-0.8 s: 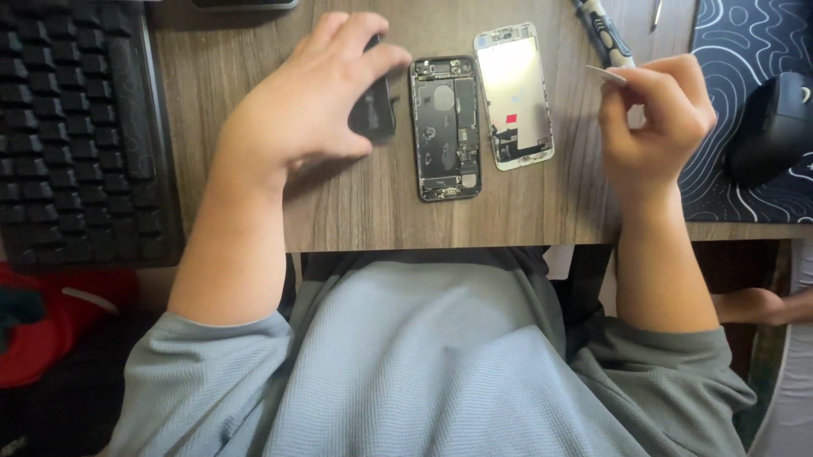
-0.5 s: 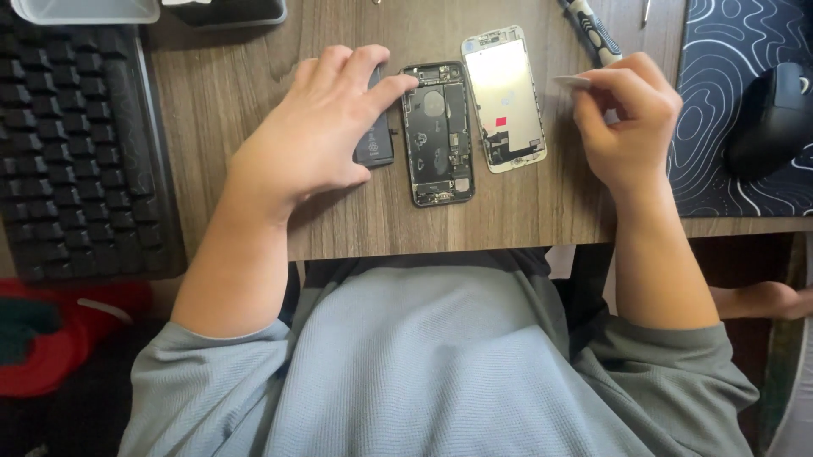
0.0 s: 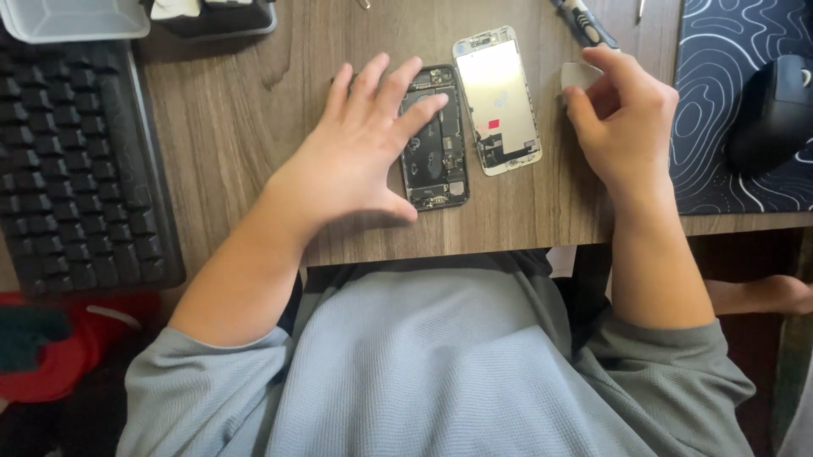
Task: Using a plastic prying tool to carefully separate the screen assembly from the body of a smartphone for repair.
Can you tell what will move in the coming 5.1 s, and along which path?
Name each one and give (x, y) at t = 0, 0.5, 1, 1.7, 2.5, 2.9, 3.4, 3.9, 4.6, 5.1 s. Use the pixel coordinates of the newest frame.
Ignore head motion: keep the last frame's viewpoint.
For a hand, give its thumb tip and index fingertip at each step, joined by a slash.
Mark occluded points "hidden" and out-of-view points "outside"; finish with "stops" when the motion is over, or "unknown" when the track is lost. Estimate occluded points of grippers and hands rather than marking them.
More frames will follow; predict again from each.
black and white precision screwdriver: (584, 24) (580, 18) outside (624, 3) outside outside outside outside outside (501, 85)
screwdriver bit case with clear lid: (159, 19) (159, 19) (159, 19) outside outside outside outside outside stops
black phone battery: (362, 130) (359, 127) (355, 124) (355, 124) (355, 124) (355, 124) (355, 124) (358, 118) (367, 150) (382, 176)
left hand: (411, 224)/(441, 98) (417, 203)/(439, 78) (220, 39)/outside (202, 61)/(220, 4) (287, 48)/(281, 17) (329, 60)/(348, 23) (355, 35)/outside (412, 204)/(398, 155) (453, 227)/(436, 158) (362, 135)/(367, 114)
right hand: (573, 89)/(584, 61) (599, 56)/(617, 40) (656, 24)/(646, 36) (665, 35)/(653, 38) (673, 29)/(658, 32) (673, 28)/(660, 30) (675, 25)/(662, 28) (681, 14)/(670, 26) (671, 25)/(658, 31) (548, 114)/(538, 109)

